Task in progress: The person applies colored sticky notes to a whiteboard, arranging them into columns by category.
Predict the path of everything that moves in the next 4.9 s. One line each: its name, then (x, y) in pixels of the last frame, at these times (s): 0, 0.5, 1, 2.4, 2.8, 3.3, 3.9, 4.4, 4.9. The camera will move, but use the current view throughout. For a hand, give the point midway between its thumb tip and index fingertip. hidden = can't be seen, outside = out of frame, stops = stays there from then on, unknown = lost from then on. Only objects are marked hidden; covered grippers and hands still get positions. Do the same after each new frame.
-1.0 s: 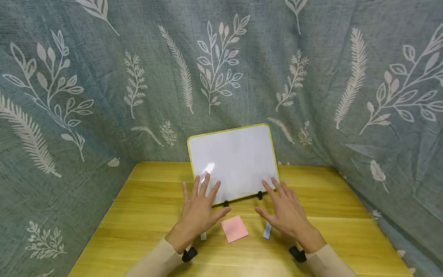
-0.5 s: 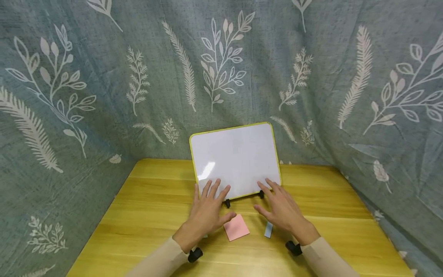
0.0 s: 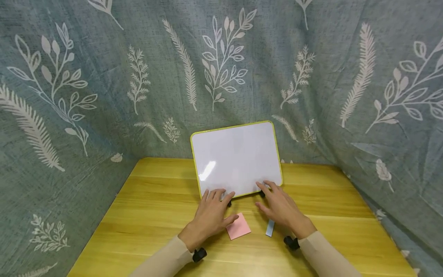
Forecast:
yellow-framed whiteboard on stand: (237, 159) (236, 159) (236, 160) (243, 163) (244, 165) stops
left hand: (241, 201) (239, 201) (236, 199) (233, 198) (232, 199) (231, 202) (228, 204) (217, 215) (210, 223)
right hand: (261, 191) (264, 192) (263, 192) (266, 198) (266, 202) (265, 204) (265, 204) (255, 204) (239, 209)

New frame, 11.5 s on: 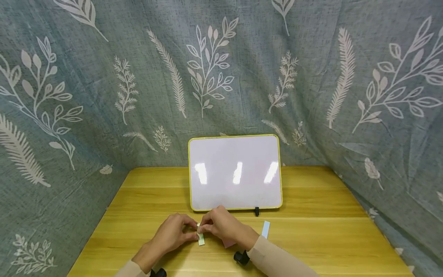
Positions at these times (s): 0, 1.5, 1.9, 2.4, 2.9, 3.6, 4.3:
narrow pale green sticky note: (201, 235) (203, 215) (207, 194) (204, 174) (202, 160) (204, 149) (204, 146)
left hand: (205, 231) (207, 226) (207, 229) (207, 223) (200, 190) (198, 152) (202, 139)
right hand: (204, 227) (209, 201) (213, 187) (214, 175) (211, 164) (210, 153) (208, 151)

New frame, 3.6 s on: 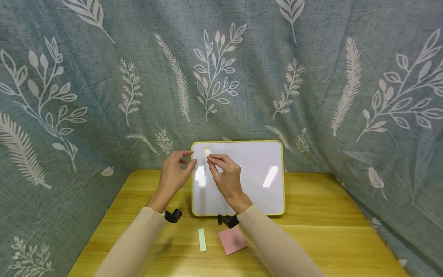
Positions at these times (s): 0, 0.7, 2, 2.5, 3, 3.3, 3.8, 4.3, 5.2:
left hand: (201, 156) (205, 144) (210, 145) (213, 145) (213, 145) (212, 144) (211, 143) (208, 142) (205, 156)
right hand: (214, 158) (211, 155) (209, 160) (209, 163) (209, 164) (209, 164) (210, 166) (210, 169) (215, 179)

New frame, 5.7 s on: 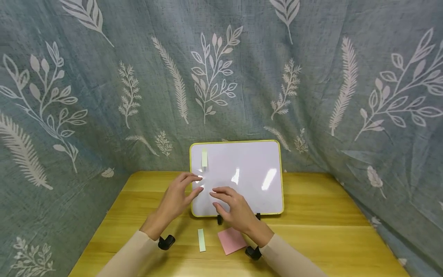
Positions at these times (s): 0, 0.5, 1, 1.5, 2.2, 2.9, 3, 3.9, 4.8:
left hand: (207, 182) (210, 210) (206, 229) (207, 233) (207, 237) stops
right hand: (217, 196) (218, 212) (214, 222) (211, 229) (208, 240) (208, 243) (208, 243) (208, 245) (209, 235)

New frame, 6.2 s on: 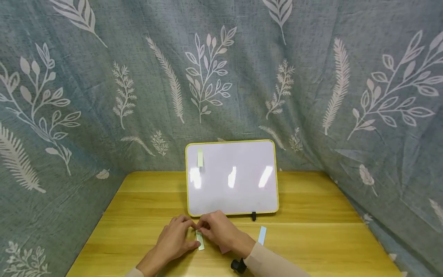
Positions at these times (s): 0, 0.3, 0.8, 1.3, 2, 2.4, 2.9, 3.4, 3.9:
narrow pale green sticky note: (199, 238) (199, 234) (201, 227) (203, 220) (207, 200) (207, 192) (207, 186) (205, 180) (203, 175)
left hand: (205, 234) (204, 234) (206, 232) (206, 231) (207, 233) (207, 234) (205, 214) (203, 191) (205, 184)
right hand: (204, 225) (204, 222) (207, 215) (210, 208) (215, 196) (217, 190) (218, 188) (214, 184) (211, 181)

